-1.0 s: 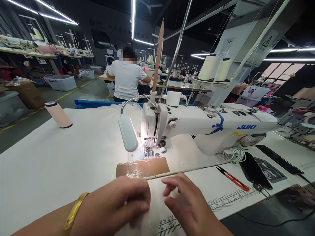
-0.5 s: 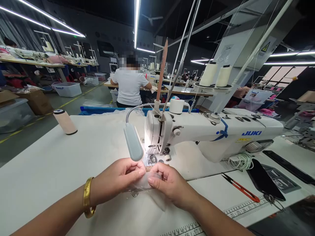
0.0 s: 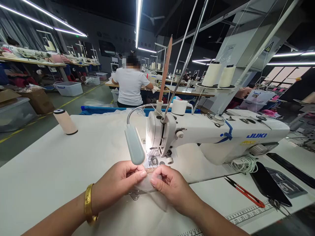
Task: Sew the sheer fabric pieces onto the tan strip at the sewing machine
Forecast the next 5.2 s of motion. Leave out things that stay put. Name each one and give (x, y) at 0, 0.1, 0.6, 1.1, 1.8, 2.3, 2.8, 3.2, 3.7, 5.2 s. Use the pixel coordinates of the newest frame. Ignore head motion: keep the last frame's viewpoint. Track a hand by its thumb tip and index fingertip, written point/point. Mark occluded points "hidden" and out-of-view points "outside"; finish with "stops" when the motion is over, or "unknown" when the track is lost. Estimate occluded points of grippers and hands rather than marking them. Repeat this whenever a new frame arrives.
sheer white fabric piece: (147, 185) (147, 187) (147, 185) (149, 185) (137, 208) (146, 184) (147, 181) (148, 180) (148, 179) (149, 176)
right hand: (150, 180)/(156, 185) (150, 179)/(156, 186) (150, 182)/(154, 182) (153, 176)/(157, 185) (145, 210)/(151, 222) (159, 180)/(155, 183) (161, 182)/(154, 188) (161, 181)/(150, 182) (160, 181)/(150, 181) (160, 175)/(151, 175)

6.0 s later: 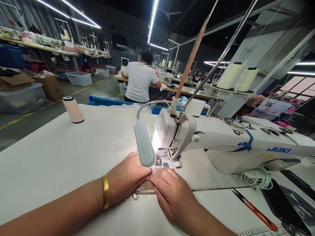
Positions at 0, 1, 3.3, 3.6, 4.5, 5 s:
sheer white fabric piece: (151, 176) (152, 174) (150, 156) (150, 154) hidden hidden
sheer white fabric piece: hidden hidden (198, 165) (200, 162) (182, 179) (154, 181)
left hand: (150, 170)/(149, 179) (149, 173)/(150, 182) (140, 161)/(147, 157) (155, 177)/(162, 180) (177, 187)/(173, 181) (145, 189)/(141, 190)
right hand: (160, 186)/(149, 181) (162, 181)/(151, 180) (204, 168)/(203, 173) (208, 168)/(206, 174) (188, 188)/(184, 195) (170, 204)/(160, 191)

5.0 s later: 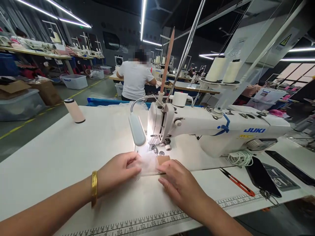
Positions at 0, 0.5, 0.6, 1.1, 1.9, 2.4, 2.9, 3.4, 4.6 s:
sheer white fabric piece: (149, 164) (157, 175) (148, 190) (146, 187) (141, 173) (145, 170) (145, 169) (146, 168) (146, 173)
left hand: (142, 170)/(139, 172) (144, 170)/(150, 177) (138, 199)/(141, 203) (138, 171)/(133, 183) (146, 159)/(133, 168) (145, 164)/(139, 167) (147, 161)/(143, 165) (147, 158)/(142, 166) (144, 165)/(136, 177)
right hand: (162, 179)/(154, 170) (171, 174)/(163, 178) (172, 192)/(158, 194) (165, 183)/(152, 174) (141, 174)/(145, 170) (146, 167)/(151, 169) (149, 162)/(153, 166) (149, 160)/(152, 164) (151, 169)/(156, 176)

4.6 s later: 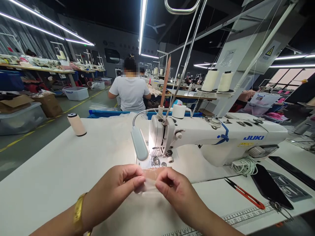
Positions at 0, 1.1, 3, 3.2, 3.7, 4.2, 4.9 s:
sheer white fabric piece: (150, 188) (148, 179) (151, 175) (151, 174) (151, 173) (152, 171) (154, 168)
right hand: (155, 184)/(160, 191) (163, 182)/(154, 185) (161, 180)/(152, 180) (161, 179)/(152, 179) (162, 176)/(152, 175) (165, 172)/(156, 171) (165, 175)/(158, 171)

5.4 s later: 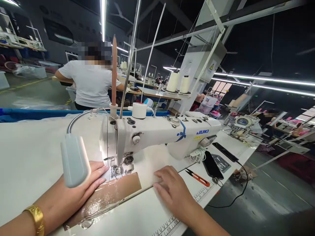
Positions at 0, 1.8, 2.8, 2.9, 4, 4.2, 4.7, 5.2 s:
sheer white fabric piece: (154, 168) (91, 211) (99, 209) (98, 209) (100, 208) (101, 207) (101, 210) (100, 212)
right hand: (158, 183)/(152, 178) (96, 202)/(105, 206) (103, 199)/(112, 199) (104, 197)/(114, 201) (107, 191)/(117, 198) (107, 191)/(117, 200) (110, 190)/(119, 202) (110, 194)/(116, 206)

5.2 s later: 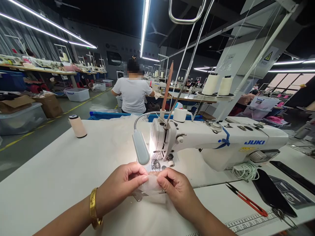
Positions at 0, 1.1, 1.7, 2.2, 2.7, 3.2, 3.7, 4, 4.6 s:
sheer white fabric piece: (152, 187) (152, 187) (150, 185) (152, 185) (142, 192) (145, 186) (150, 183) stops
left hand: (152, 177)/(145, 186) (151, 174)/(145, 185) (149, 171)/(140, 186) (150, 172)/(141, 185) (148, 177)/(134, 181) (154, 174)/(144, 170) (149, 169)/(147, 177) (152, 177)/(152, 176) (151, 179)/(152, 175)
right hand: (157, 176)/(160, 188) (154, 180)/(157, 182) (155, 183)/(156, 180) (157, 176)/(160, 181) (151, 201)/(158, 210) (161, 184)/(154, 187) (162, 184)/(155, 189) (163, 185)/(155, 190) (163, 184)/(153, 184)

